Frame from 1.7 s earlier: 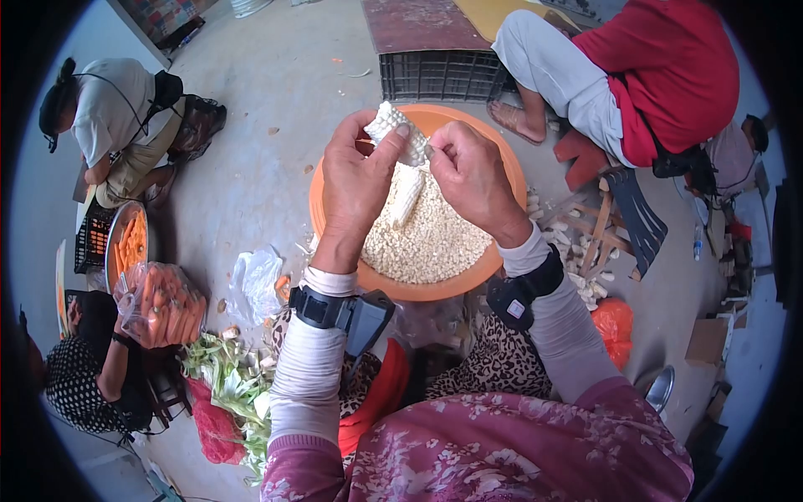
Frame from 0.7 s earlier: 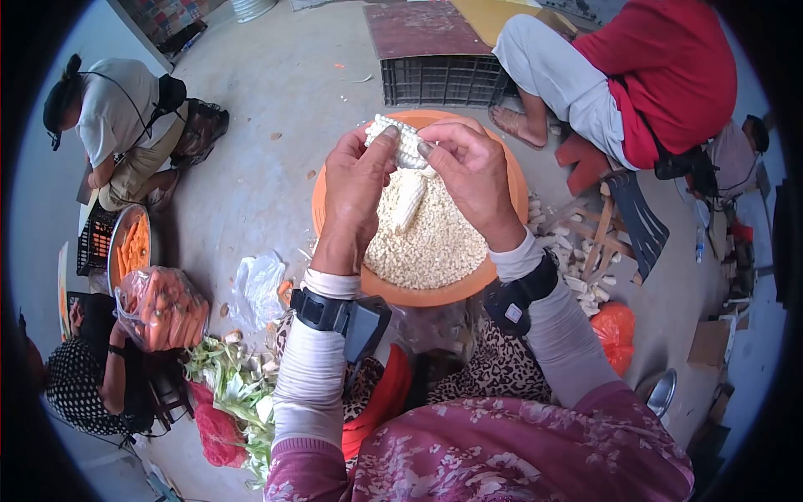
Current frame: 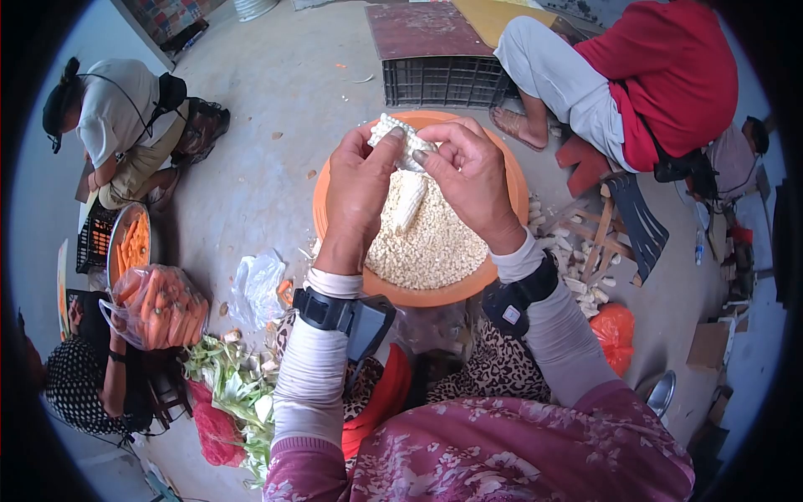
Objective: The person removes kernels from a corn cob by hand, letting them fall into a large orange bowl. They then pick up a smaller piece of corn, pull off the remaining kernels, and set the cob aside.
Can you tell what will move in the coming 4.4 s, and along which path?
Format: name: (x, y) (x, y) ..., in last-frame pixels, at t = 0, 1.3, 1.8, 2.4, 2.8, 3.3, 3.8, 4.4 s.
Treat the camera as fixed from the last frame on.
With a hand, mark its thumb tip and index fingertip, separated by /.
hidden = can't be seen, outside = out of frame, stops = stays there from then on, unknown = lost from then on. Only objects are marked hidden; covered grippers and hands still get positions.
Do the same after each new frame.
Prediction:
short white corn cob piece: (401, 142) (442, 157) (455, 147) (454, 151) (456, 151) (460, 150) (456, 150) (445, 161)
left hand: (396, 131)/(395, 130) (431, 144)/(430, 143) (443, 147)/(436, 165) (453, 158)/(455, 169) (454, 155)/(461, 171) (445, 155)/(455, 171) (442, 161)/(456, 172) (438, 184)/(451, 181)
right hand: (427, 155)/(427, 142) (481, 113)/(446, 115) (466, 127)/(451, 110) (463, 129)/(448, 118) (465, 130)/(450, 118) (472, 125)/(452, 119) (464, 126)/(452, 115) (445, 140)/(437, 127)

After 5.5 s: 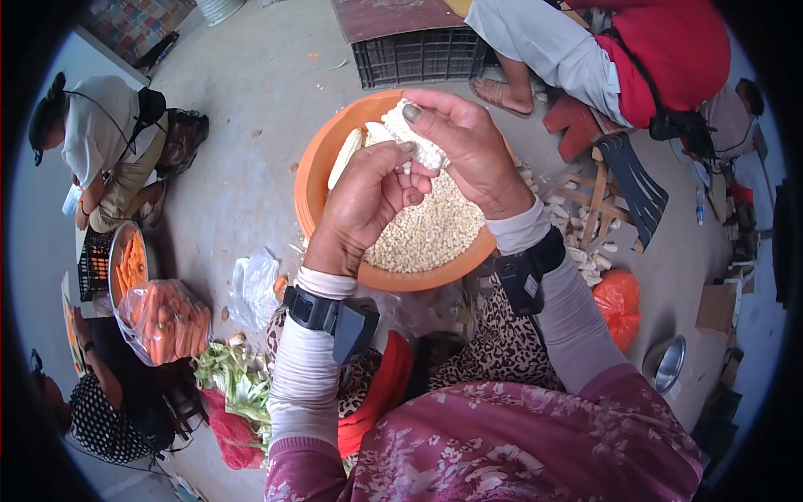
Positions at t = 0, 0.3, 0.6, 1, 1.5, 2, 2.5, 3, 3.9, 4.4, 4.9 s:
short white corn cob piece: (414, 136) (409, 142) (412, 137) (411, 138) (404, 140) (410, 141) (413, 138) (417, 136) (402, 150) (401, 144) (393, 151)
left hand: (403, 151)/(422, 154) (397, 160)/(418, 161) (399, 161)/(417, 157) (395, 146)/(415, 156) (393, 162)/(408, 156) (393, 151)/(411, 154) (390, 138)/(406, 150) (394, 140)/(410, 150) (384, 164)/(395, 163) (371, 152)/(386, 151) (371, 156)/(384, 158)
right hand: (413, 112)/(404, 100) (396, 131)/(396, 106) (409, 111)/(399, 100) (407, 119)/(401, 99) (397, 124)/(391, 105) (406, 125)/(396, 106) (412, 117)/(401, 99) (418, 117)/(401, 101) (389, 138)/(384, 115) (396, 126)/(383, 110) (382, 137)/(374, 115)

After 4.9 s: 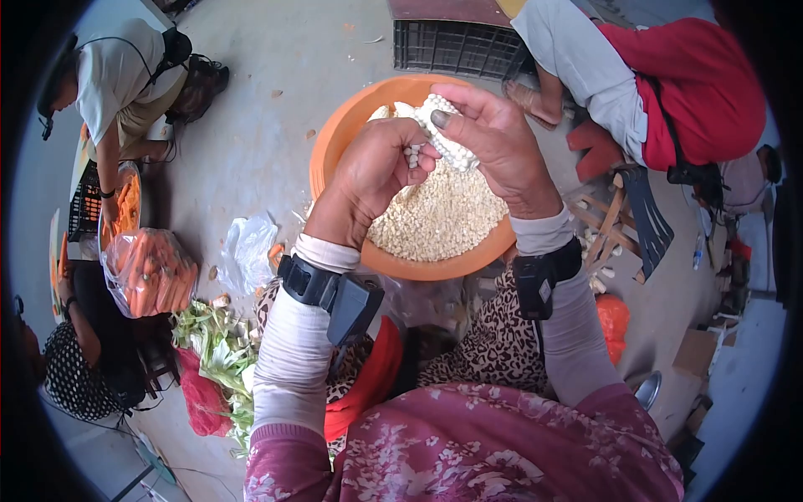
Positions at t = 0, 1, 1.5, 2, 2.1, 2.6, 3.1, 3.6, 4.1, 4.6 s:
short white corn cob piece: (445, 133) (461, 134) (466, 136) (477, 130) (478, 129) (493, 117) (479, 133) (439, 106) (433, 104) (439, 108)
left hand: (419, 133)/(432, 138) (432, 145)/(445, 144) (430, 128)/(443, 134) (432, 102)/(449, 122) (433, 105)/(449, 120) (437, 107)/(456, 121) (435, 89)/(465, 116) (401, 90)/(434, 99) (391, 90)/(423, 99) (402, 90)/(435, 103)
right hand: (441, 115)/(432, 92) (461, 116)/(450, 93) (466, 122)/(452, 95) (485, 112)/(458, 89) (486, 110)/(461, 86) (507, 95)/(486, 76) (483, 112)/(468, 89) (501, 87)/(473, 83) (480, 103)/(463, 97) (492, 100)/(466, 101)

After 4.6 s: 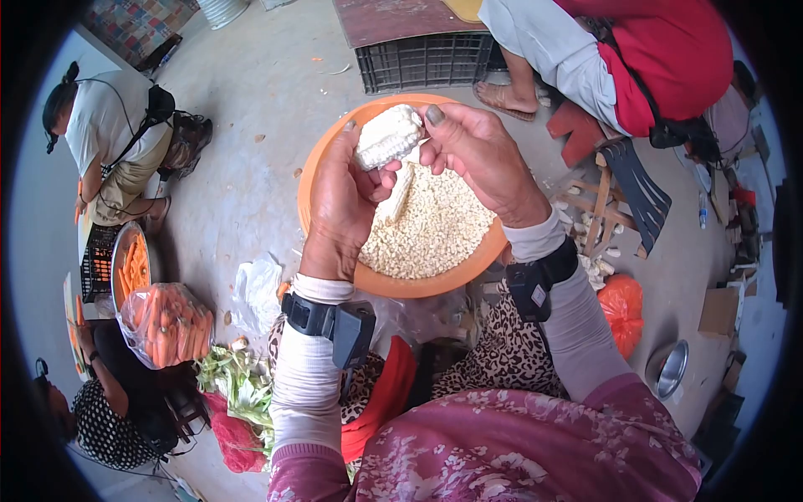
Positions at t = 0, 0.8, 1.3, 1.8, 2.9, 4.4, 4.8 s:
left hand: (350, 127)/(385, 132) (345, 116)/(371, 136) (341, 118)/(364, 146) (336, 119)/(363, 139) (361, 118)/(370, 130) (358, 113)/(389, 145) (340, 112)/(380, 149)
right hand: (428, 119)/(410, 124) (421, 141)/(406, 121) (421, 139)/(405, 122) (415, 125)/(402, 115) (423, 147)/(397, 128) (420, 124)/(400, 140) (421, 111)/(405, 133)

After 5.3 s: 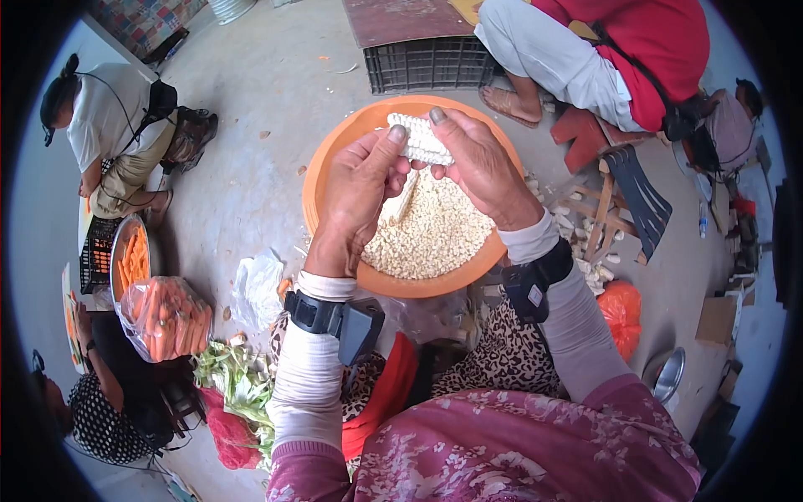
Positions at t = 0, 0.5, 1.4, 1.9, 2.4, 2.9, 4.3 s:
left hand: (397, 129)/(410, 144) (413, 146)/(422, 132) (406, 137)/(417, 144) (415, 145)/(417, 139) (419, 140)/(419, 146) (415, 133)/(412, 143) (427, 148)/(415, 140)
right hand: (441, 109)/(417, 129) (456, 103)/(426, 118) (444, 109)/(421, 128) (448, 108)/(423, 128) (434, 117)/(414, 117) (450, 108)/(425, 118) (454, 116)/(424, 120)

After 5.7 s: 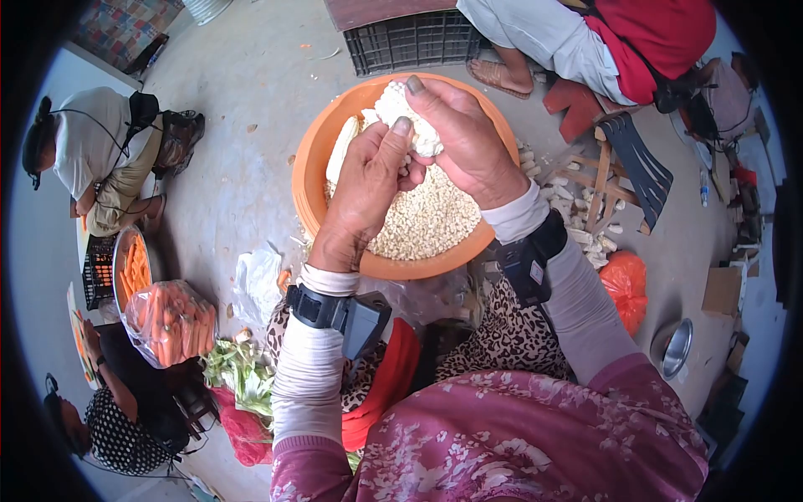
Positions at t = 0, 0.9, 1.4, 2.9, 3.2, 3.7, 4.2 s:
short white corn cob piece: (409, 119) (413, 113) (410, 109) (410, 103) (417, 101) (405, 109) (401, 115)
left hand: (402, 119)/(423, 134) (390, 117)/(419, 136) (419, 119)/(431, 135) (410, 124)/(431, 124) (411, 128)/(427, 116) (409, 139)/(424, 125) (411, 156)/(412, 129)
right hand: (415, 87)/(393, 97) (424, 77)/(402, 89) (421, 76)/(402, 86) (421, 73)/(403, 80) (427, 69)/(407, 75) (402, 86)/(396, 84) (401, 81)/(390, 86)

